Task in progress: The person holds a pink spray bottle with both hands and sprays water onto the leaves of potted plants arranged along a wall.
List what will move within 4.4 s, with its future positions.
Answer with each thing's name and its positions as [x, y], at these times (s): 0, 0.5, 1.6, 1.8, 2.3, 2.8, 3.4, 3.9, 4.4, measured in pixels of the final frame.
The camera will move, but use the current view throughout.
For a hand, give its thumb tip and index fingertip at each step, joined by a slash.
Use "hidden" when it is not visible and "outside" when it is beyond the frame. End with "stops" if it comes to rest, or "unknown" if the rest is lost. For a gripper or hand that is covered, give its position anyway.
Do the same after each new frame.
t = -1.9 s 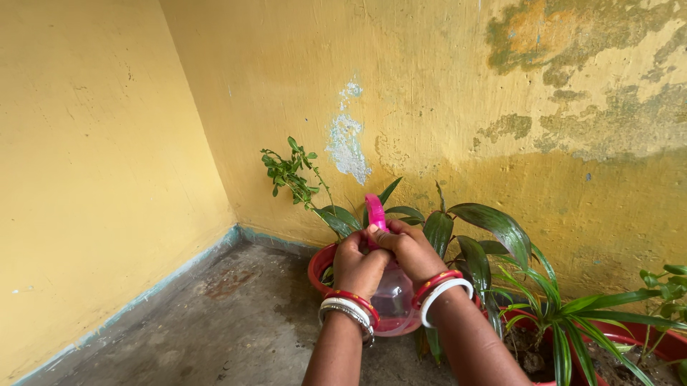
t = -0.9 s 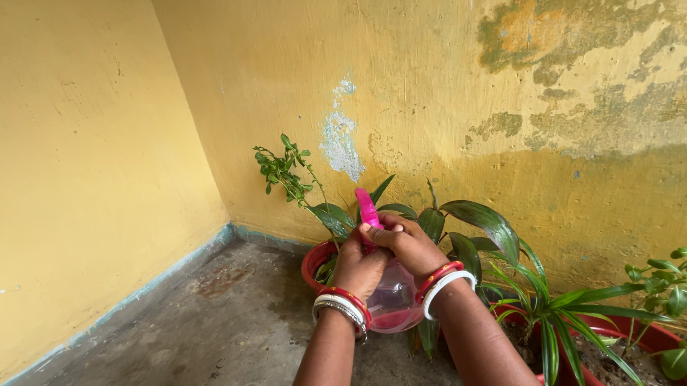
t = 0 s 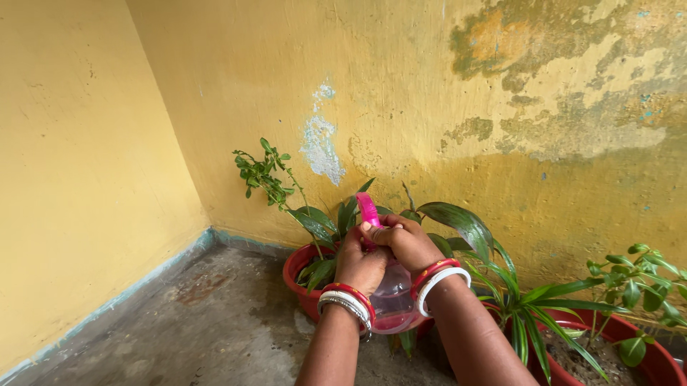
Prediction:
clear spray bottle with pink trigger head: [393, 279] [422, 281] [490, 292] [494, 289] [509, 296] [556, 316] [585, 332] [579, 357] [581, 370]
left hand: [395, 239]/[382, 226] [422, 244]/[413, 229] [492, 250]/[480, 238] [498, 247]/[486, 236] [507, 252]/[494, 242] [563, 272]/[550, 261] [592, 292]/[576, 279] [581, 314]/[566, 300] [585, 326]/[568, 314]
right hand: [365, 225]/[361, 225] [394, 226]/[389, 226] [464, 235]/[457, 238] [467, 228]/[458, 236] [482, 237]/[476, 238] [532, 253]/[519, 252] [563, 267]/[545, 263] [550, 293]/[537, 284] [549, 303]/[537, 302]

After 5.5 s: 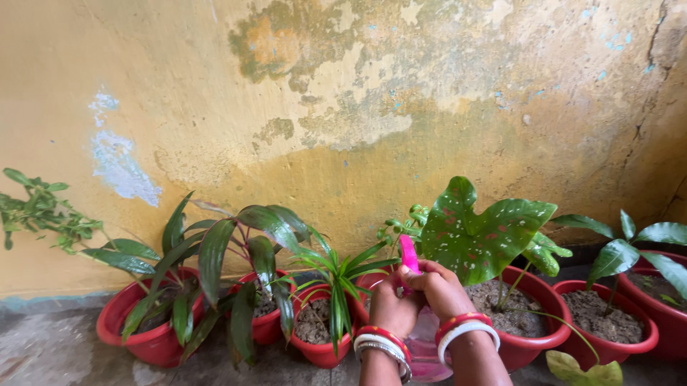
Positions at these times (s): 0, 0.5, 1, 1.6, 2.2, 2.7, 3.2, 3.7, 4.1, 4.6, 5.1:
clear spray bottle with pink trigger head: [424, 321] [441, 313] [464, 313] [497, 320] [513, 328] [537, 334] [540, 337] [538, 339] [550, 344] [601, 359] [622, 365]
left hand: [425, 283]/[420, 276] [442, 274]/[435, 268] [466, 276]/[458, 263] [498, 278]/[492, 270] [521, 281]/[515, 267] [540, 289]/[533, 279] [541, 290]/[529, 282] [545, 293]/[531, 278] [553, 304]/[546, 290] [606, 316]/[592, 303] [624, 321]/[612, 308]
right hand: [406, 271]/[403, 266] [420, 263]/[415, 262] [437, 257]/[432, 257] [470, 261]/[464, 260] [488, 263]/[479, 263] [509, 273]/[500, 261] [507, 275]/[496, 264] [504, 276]/[494, 267] [523, 281]/[514, 273] [570, 295]/[558, 290] [587, 299]/[573, 292]

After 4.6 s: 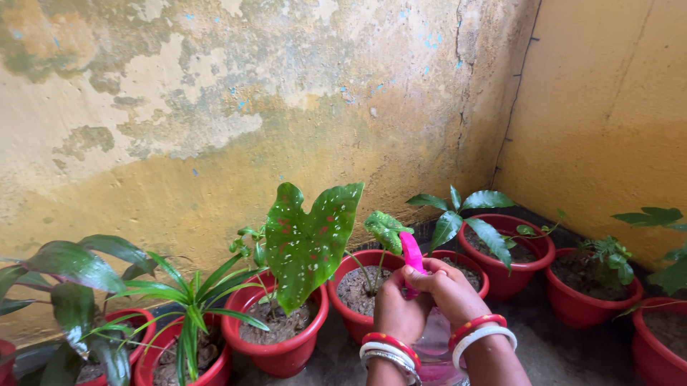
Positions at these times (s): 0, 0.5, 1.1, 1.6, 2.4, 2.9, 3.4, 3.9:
clear spray bottle with pink trigger head: [434, 321] [449, 321] [439, 322] [424, 320] [338, 332] [304, 344] [290, 351] [307, 347]
left hand: [433, 283]/[425, 273] [446, 283]/[439, 273] [437, 283]/[426, 275] [424, 278]/[412, 271] [341, 283]/[330, 281] [305, 296]/[299, 292] [290, 305]/[283, 302] [307, 302]/[301, 298]
right hand: [407, 270]/[401, 267] [420, 270]/[413, 266] [410, 273]/[403, 268] [394, 273]/[385, 265] [304, 285]/[304, 269] [270, 300]/[271, 282] [258, 307]/[260, 290] [277, 300]/[277, 291]

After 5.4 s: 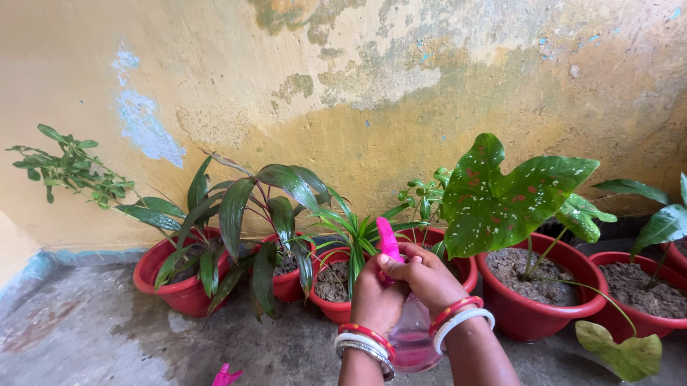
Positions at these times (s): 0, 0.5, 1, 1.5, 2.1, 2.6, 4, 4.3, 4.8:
clear spray bottle with pink trigger head: [411, 309] [401, 310] [400, 306] [402, 304] [413, 299] [395, 298] [307, 311] [289, 316] [274, 321]
left hand: [416, 264]/[404, 258] [399, 271]/[392, 261] [395, 267]/[389, 258] [395, 265]/[389, 258] [405, 265]/[396, 254] [383, 260]/[378, 253] [304, 271]/[297, 265] [288, 275]/[272, 264] [272, 277]/[257, 271]
right hand: [382, 259]/[377, 249] [374, 263]/[368, 251] [371, 257]/[366, 253] [375, 252]/[368, 250] [386, 246]/[381, 245] [366, 246]/[362, 247] [276, 269]/[272, 262] [257, 277]/[254, 273] [240, 279]/[233, 267]

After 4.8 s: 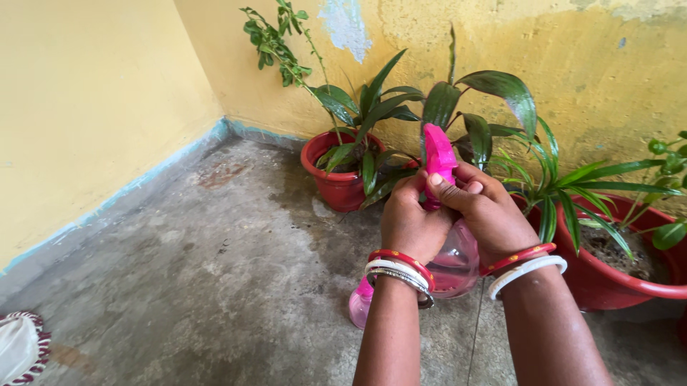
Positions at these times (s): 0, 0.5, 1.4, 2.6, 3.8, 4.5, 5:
clear spray bottle with pink trigger head: [456, 233] [447, 232] [417, 230] [446, 228] [552, 244] [609, 258] [666, 278]
left hand: [475, 187]/[447, 178] [461, 187]/[435, 178] [430, 183]/[403, 174] [461, 184]/[431, 172] [588, 197]/[542, 184] [649, 209]/[608, 201] outside/[657, 208]
right hand: [434, 179]/[423, 166] [428, 178]/[419, 166] [392, 180]/[386, 171] [426, 175]/[417, 160] [529, 184]/[516, 174] [581, 195]/[566, 187] [648, 205]/[631, 188]

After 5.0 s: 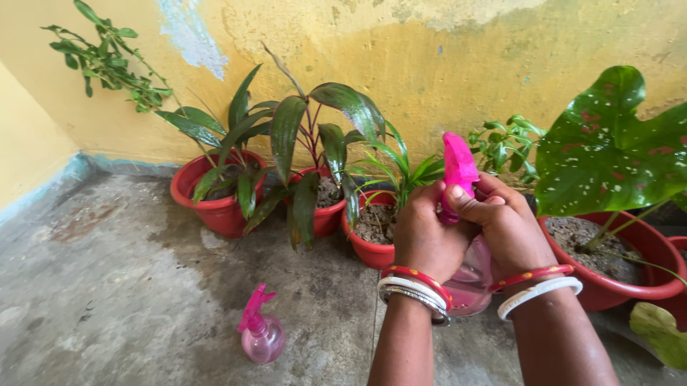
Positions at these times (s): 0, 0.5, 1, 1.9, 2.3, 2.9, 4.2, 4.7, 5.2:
clear spray bottle with pink trigger head: [476, 250] [532, 266] [565, 270] [595, 263] [599, 264] [616, 291] outside outside outside
left hand: [495, 203]/[463, 188] [560, 220]/[522, 198] [594, 224]/[552, 203] [608, 213]/[575, 184] [606, 222]/[582, 185] [637, 245]/[620, 218] outside outside outside
right hand: [454, 188]/[444, 173] [511, 202]/[499, 186] [546, 202]/[529, 184] [569, 186]/[553, 167] [573, 187]/[558, 173] [588, 211]/[570, 199] outside outside/[662, 216] outside/[672, 220]

